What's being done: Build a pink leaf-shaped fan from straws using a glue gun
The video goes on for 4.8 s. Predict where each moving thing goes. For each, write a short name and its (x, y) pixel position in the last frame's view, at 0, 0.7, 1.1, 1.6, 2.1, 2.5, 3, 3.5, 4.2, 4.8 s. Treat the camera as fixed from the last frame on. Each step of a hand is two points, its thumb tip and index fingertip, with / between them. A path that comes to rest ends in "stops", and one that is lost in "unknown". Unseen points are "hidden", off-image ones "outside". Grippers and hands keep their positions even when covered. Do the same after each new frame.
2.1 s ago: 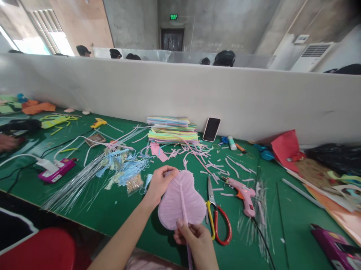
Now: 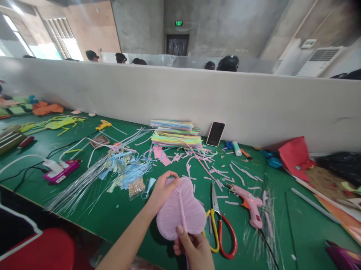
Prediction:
pink leaf-shaped fan: (182, 211) (186, 201) (188, 209) (186, 216) (179, 206) (179, 184) (179, 186) (173, 182) stops
long pink fuzzy straw: hidden hidden hidden hidden hidden hidden hidden hidden (176, 93) (166, 158)
left hand: (180, 178)/(179, 180) (185, 180)/(185, 180) (190, 189)/(191, 189) (189, 194)/(188, 195) (181, 183)/(182, 184) (171, 172)/(171, 167) (171, 173)/(170, 170) (163, 156)/(164, 151) (165, 145)/(167, 138) (163, 142)/(167, 147)
right hand: (178, 224)/(177, 235) (196, 216)/(188, 221) (209, 191)/(206, 183) (190, 194)/(187, 186) (191, 184)/(189, 180) (190, 163)/(189, 160) (174, 145)/(174, 144) (175, 142)/(175, 138) (191, 109)/(191, 110) (179, 172)/(174, 180)

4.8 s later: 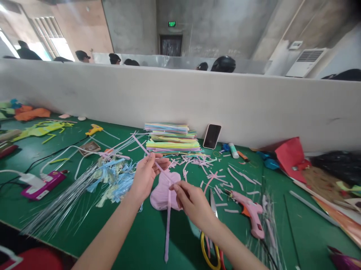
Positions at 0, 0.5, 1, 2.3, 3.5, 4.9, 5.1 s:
pink leaf-shaped fan: (168, 192) (168, 192) (168, 192) (168, 192) (173, 195) (174, 203) (174, 203)
long pink fuzzy straw: (161, 169) (143, 212) (143, 212) (184, 227) (278, 238) (226, 226) (220, 225)
yellow fan with blue stripes: (41, 130) (41, 130) (41, 130) (41, 130) (41, 130) (167, 161) (184, 177)
left hand: (157, 152)/(161, 156) (143, 170)/(148, 174) (146, 176)/(155, 180) (185, 201)/(192, 209) (177, 186)/(168, 173) (168, 135)/(164, 137) (184, 148)/(179, 150)
right hand: (175, 184)/(170, 193) (199, 247)/(190, 248) (206, 207)/(207, 215) (188, 191)/(180, 181) (208, 197)/(201, 196) (205, 198)/(196, 194) (196, 203)/(189, 205)

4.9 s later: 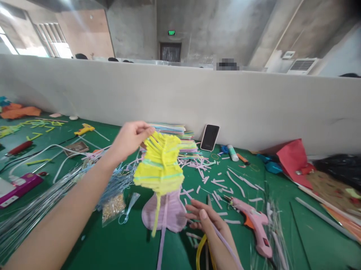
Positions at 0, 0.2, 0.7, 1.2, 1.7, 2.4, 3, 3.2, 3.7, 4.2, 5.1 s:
pink leaf-shaped fan: (165, 211) (165, 211) (165, 211) (165, 211) (165, 211) (163, 206) (167, 207) (162, 187) (162, 155) (162, 161) (159, 162)
long pink fuzzy straw: (226, 244) (218, 242) (226, 241) (191, 221) (194, 205) (230, 208) (252, 217) (247, 214) (237, 200) (232, 196) (232, 197)
yellow fan with blue stripes: (161, 164) (180, 181) (188, 180) (187, 176) (170, 167) (184, 169) (198, 171) (198, 170) (195, 164) (194, 164) (186, 164)
left hand: (157, 131)/(154, 134) (176, 147)/(171, 149) (183, 177)/(184, 174) (168, 172)/(172, 165) (164, 164)/(166, 163) (161, 167)/(163, 174) (158, 205)/(152, 201) (155, 178)/(152, 180) (153, 156)/(155, 157) (150, 161)/(151, 158) (165, 172)/(163, 171)
right hand: (199, 207)/(190, 202) (189, 214)/(181, 215) (188, 209)/(183, 214) (184, 199)/(184, 195) (186, 189)/(190, 185) (196, 175)/(196, 183) (210, 179)/(210, 186) (211, 178)/(210, 185) (209, 169)/(206, 176) (208, 167)/(204, 174) (199, 169)/(195, 172)

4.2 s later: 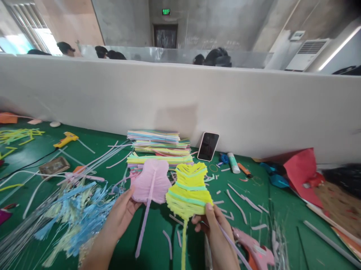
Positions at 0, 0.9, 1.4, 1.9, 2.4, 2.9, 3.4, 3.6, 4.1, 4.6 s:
pink leaf-shaped fan: (152, 182) (149, 184) (148, 188) (148, 189) (154, 197) (166, 217) (172, 221) (175, 222) (175, 237) (183, 244)
long pink fuzzy straw: (234, 248) (234, 248) (205, 155) (174, 157) (255, 168) (260, 216) (260, 215) (264, 211) (265, 203) (279, 198)
yellow fan with blue stripes: (189, 191) (180, 188) (161, 147) (157, 151) stops
left hand: (137, 186)/(139, 179) (154, 201)/(152, 199) (152, 199)/(148, 201) (152, 198)/(147, 203) (142, 198)/(152, 200) (139, 211)/(150, 203) (148, 217)/(153, 208) (150, 220)/(156, 210) (161, 227)/(167, 220) (190, 207)/(190, 205)
right hand: (204, 202)/(201, 205) (193, 201)/(190, 200) (170, 139)/(170, 140) (168, 134)/(170, 131) (193, 166)/(186, 168) (193, 194)/(191, 193) (198, 192)/(193, 191) (197, 196)/(197, 195) (189, 199)/(188, 198) (203, 197)/(198, 199)

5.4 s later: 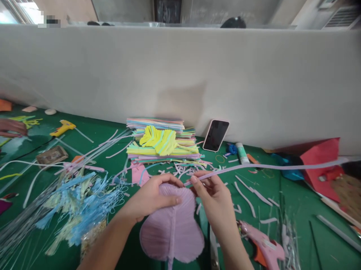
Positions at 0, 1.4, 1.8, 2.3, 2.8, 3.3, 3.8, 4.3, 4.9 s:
pink leaf-shaped fan: (173, 225) (177, 217) (175, 217) (163, 227) (155, 257) (164, 251) (171, 250) (173, 243) (180, 251)
long pink fuzzy straw: (259, 167) (248, 167) (236, 165) (240, 161) (196, 209) (201, 207) (192, 206) (191, 203) (195, 206)
left hand: (183, 201)/(183, 188) (185, 184)/(183, 183) (180, 183)/(179, 184) (170, 185)/(168, 184) (161, 199)/(160, 195) (171, 201)/(169, 196) (176, 206)/(175, 205) (183, 203)/(181, 198) (188, 214)/(188, 202)
right hand: (192, 178)/(195, 176) (189, 179)/(195, 175) (188, 177)/(190, 174) (207, 186)/(208, 175) (190, 208)/(181, 205) (193, 209)/(185, 200) (190, 207)/(188, 209) (189, 203)/(188, 204) (197, 207)/(191, 205)

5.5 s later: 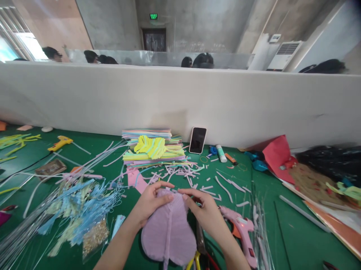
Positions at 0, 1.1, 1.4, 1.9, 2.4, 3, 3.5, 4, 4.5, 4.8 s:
pink leaf-shaped fan: (169, 228) (170, 232) (170, 235) (176, 235) (174, 230) (168, 229) (163, 223) (161, 219) (158, 214) (158, 212)
long pink fuzzy straw: (186, 196) (181, 197) (181, 198) (181, 203) (182, 198) (179, 202) (177, 203) stops
left hand: (175, 196)/(174, 187) (175, 197)/(174, 195) (175, 196)/(174, 198) (174, 208)/(170, 213) (170, 198)/(169, 201) (166, 196)/(165, 197) (163, 191)/(161, 192) (165, 188)/(163, 190) (165, 184)/(162, 186) (166, 184)/(163, 185)
right hand: (185, 195)/(178, 191) (181, 195)/(175, 196) (181, 196)/(174, 198) (178, 200)/(171, 203) (181, 200)/(176, 197) (181, 208)/(174, 197) (180, 211)/(172, 200) (185, 215)/(171, 204) (185, 222)/(170, 204) (184, 215)/(174, 203)

